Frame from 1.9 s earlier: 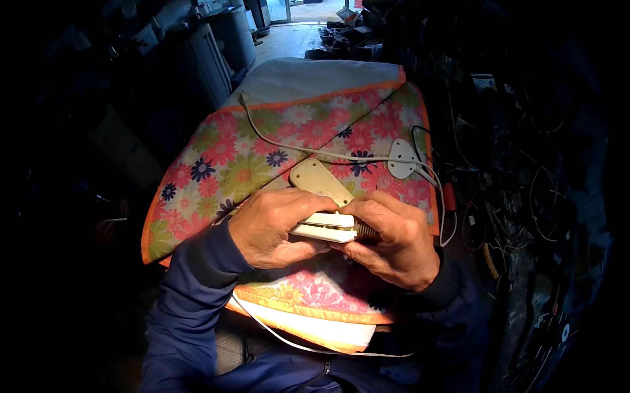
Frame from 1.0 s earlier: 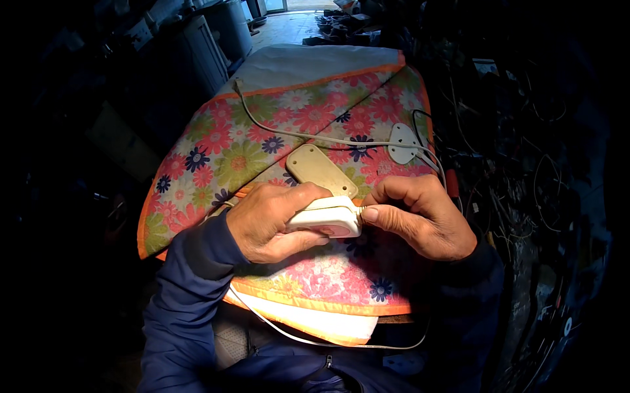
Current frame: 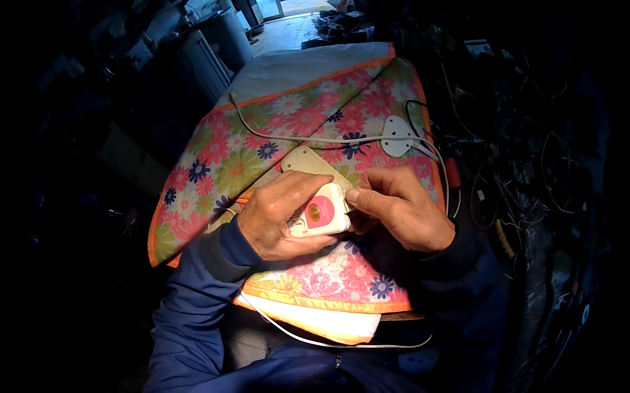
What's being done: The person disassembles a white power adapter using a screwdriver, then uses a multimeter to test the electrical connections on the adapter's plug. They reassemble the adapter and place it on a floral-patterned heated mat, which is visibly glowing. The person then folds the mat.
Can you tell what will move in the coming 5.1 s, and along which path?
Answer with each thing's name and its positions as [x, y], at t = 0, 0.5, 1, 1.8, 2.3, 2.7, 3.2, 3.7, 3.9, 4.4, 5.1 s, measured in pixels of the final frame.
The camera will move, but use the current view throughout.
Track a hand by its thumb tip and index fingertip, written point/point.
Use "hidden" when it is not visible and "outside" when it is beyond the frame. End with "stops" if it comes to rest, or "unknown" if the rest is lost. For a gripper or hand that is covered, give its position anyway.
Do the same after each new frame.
white power adapter with cord: [311, 211] [315, 212] [309, 211] [323, 196] [325, 197] [317, 197] [304, 213] [305, 213] [305, 219] [296, 183] [241, 174]
left hand: [327, 237]/[332, 180] [331, 232]/[332, 178] [333, 234]/[326, 180] [302, 216]/[304, 194] [304, 210]/[310, 197] [294, 216]/[297, 192] [301, 231]/[304, 181] [295, 225]/[293, 193] [297, 228]/[296, 198] [314, 208]/[326, 201] [249, 175]/[264, 167]
right hand: [349, 193]/[350, 207] [349, 191]/[354, 209] [328, 223]/[336, 211] [364, 208]/[363, 186] [360, 190]/[357, 184] [357, 206]/[354, 186] [345, 222]/[344, 213] [342, 231]/[333, 193] [337, 225]/[335, 213] [338, 207]/[334, 187] [396, 171]/[392, 161]

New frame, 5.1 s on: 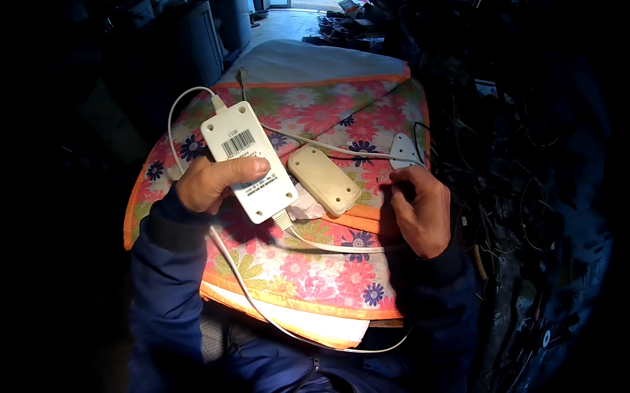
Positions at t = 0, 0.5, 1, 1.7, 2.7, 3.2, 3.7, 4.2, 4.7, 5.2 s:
white power adapter with cord: [249, 162] [290, 188] [289, 183] [281, 179] [252, 169] [230, 172] [227, 172] stops
beige plastic casing cover: [324, 180] [324, 180] [324, 180] [324, 180] [357, 168] [373, 156] [374, 159] [375, 160] [370, 166] [382, 162]
white fabric tag: [306, 204] [306, 204] [306, 204] [306, 204] [306, 204] [306, 204] [322, 221] [317, 221] stops
left hand: [261, 165]/[273, 159] [308, 198]/[314, 179] [301, 191]/[309, 178] [293, 179]/[306, 181] [262, 172]/[277, 168] [229, 180]/[250, 166] [227, 183]/[249, 171] [222, 182]/[240, 167] [225, 182]/[243, 171] [228, 182]/[243, 171]
right hand: [398, 187]/[397, 176] [384, 185]/[381, 179] [330, 225]/[329, 213] [328, 232]/[321, 207] [373, 192]/[386, 167] [378, 202]/[384, 184] [339, 250]/[337, 241] [386, 189]/[401, 156] [390, 194]/[408, 148] [400, 190]/[422, 141]

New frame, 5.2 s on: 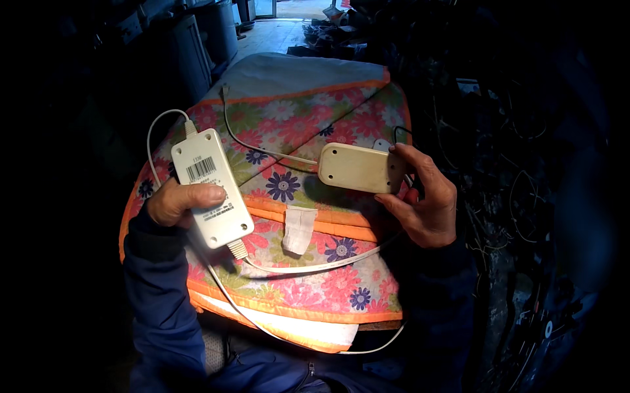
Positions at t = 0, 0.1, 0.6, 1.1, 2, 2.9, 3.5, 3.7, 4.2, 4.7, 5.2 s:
white power adapter with cord: [212, 189] [212, 189] [215, 188] [216, 190] [220, 190] [258, 197] [269, 192] [267, 194] [271, 194] [257, 198] [259, 202]
beige plastic casing cover: [360, 169] [357, 171] [350, 173] [329, 192] [340, 183] [431, 178] stops
left hand: [213, 195]/[228, 184] [213, 195]/[229, 185] [215, 196]/[230, 180] [219, 199]/[235, 186] [224, 198]/[238, 187] [267, 200]/[277, 192] [276, 195]/[293, 191] [276, 197]/[291, 192] [276, 196]/[290, 193] [267, 201]/[278, 192] [270, 205]/[281, 193]
right hand: [382, 195]/[399, 145] [381, 199]/[398, 146] [372, 202]/[393, 149] [361, 201]/[355, 192] [350, 214]/[363, 172] [367, 222]/[362, 218] [287, 244]/[281, 237] [281, 244]/[270, 236] [285, 258]/[270, 241] [370, 199]/[368, 195] [318, 211]/[312, 202]

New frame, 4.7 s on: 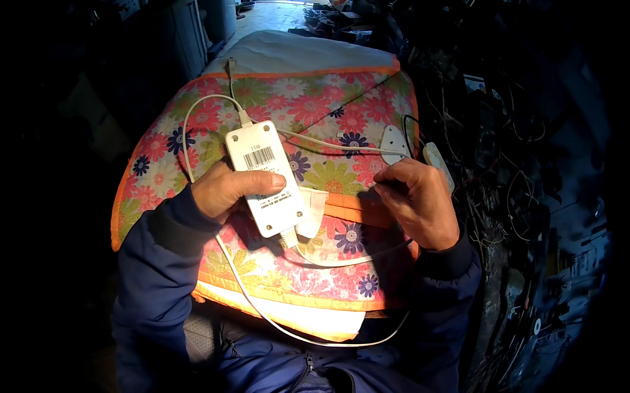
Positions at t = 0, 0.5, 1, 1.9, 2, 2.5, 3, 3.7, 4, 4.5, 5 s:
white power adapter with cord: [266, 179] [268, 182] [281, 189] [278, 194] [278, 194] [277, 194] [278, 194] [278, 195] [278, 195] [273, 192] [268, 191]
left hand: [278, 182]/[287, 173] [282, 187]/[291, 174] [294, 196]/[301, 178] [298, 206]/[310, 171] [296, 205]/[309, 174] [296, 206]/[310, 177] [295, 207]/[310, 176] [295, 206]/[312, 170] [295, 207]/[310, 170] [283, 199]/[298, 184] [279, 197]/[291, 183]
right hand: [383, 185]/[381, 180] [327, 195]/[321, 185] [316, 165]/[318, 159] [294, 144]/[299, 146] [291, 146]/[296, 145] [294, 143]/[291, 143] [291, 144]/[288, 142] [292, 142]/[286, 141] [292, 140]/[285, 140] [327, 119]/[326, 122] [339, 163]/[330, 152]

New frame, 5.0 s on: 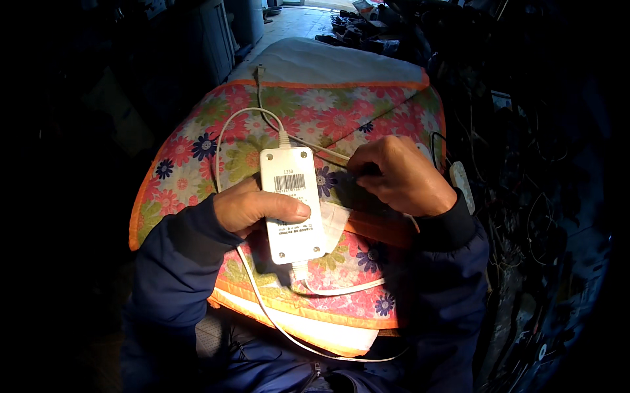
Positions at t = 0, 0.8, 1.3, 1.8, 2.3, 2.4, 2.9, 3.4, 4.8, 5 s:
white power adapter with cord: [292, 205] [311, 212] [307, 215] [294, 230] [291, 228] [292, 229] [305, 207] [294, 201] [294, 185] [294, 185]
red-handled screwdriver: [446, 219] [446, 219] [446, 219] [446, 219] [446, 219] [446, 219] [446, 219] [446, 219] [430, 191] [422, 193]
left hand: [304, 213]/[316, 198] [316, 225]/[327, 213] [322, 236]/[334, 222] [312, 240]/[330, 225] [310, 237]/[329, 229] [312, 236]/[331, 223] [314, 220]/[331, 207] [306, 202]/[318, 192] [304, 185]/[316, 177] [306, 184]/[318, 177]
right hand: [365, 180]/[356, 168] [315, 171]/[308, 157] [311, 188]/[296, 169] [291, 179]/[291, 169] [297, 178]/[294, 169] [297, 181]/[294, 170] [313, 191]/[305, 159] [463, 223]/[469, 212] [424, 190]/[450, 113] [416, 193]/[443, 117]

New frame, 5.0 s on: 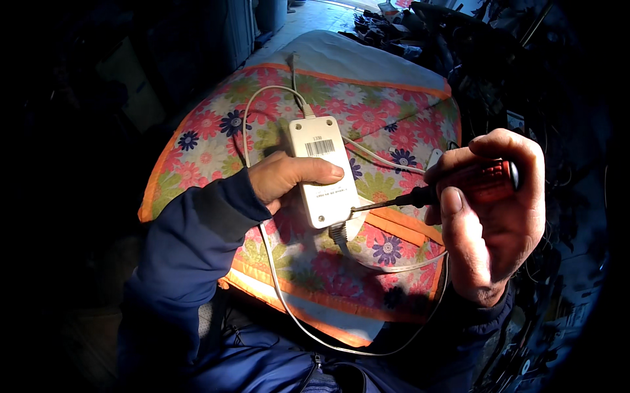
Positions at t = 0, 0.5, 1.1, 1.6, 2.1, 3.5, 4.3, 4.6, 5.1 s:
red-handled screwdriver: [459, 188] [455, 198] [446, 195] [447, 194] [452, 202] [473, 211] [412, 237] [405, 237] [408, 232]
right hand: [451, 188]/[480, 127] [449, 203]/[476, 143] [425, 203]/[484, 103] [442, 197]/[485, 104] [435, 204]/[473, 122] [440, 224]/[501, 151] [387, 269]/[445, 155] [387, 274]/[446, 163] [393, 250]/[451, 125]

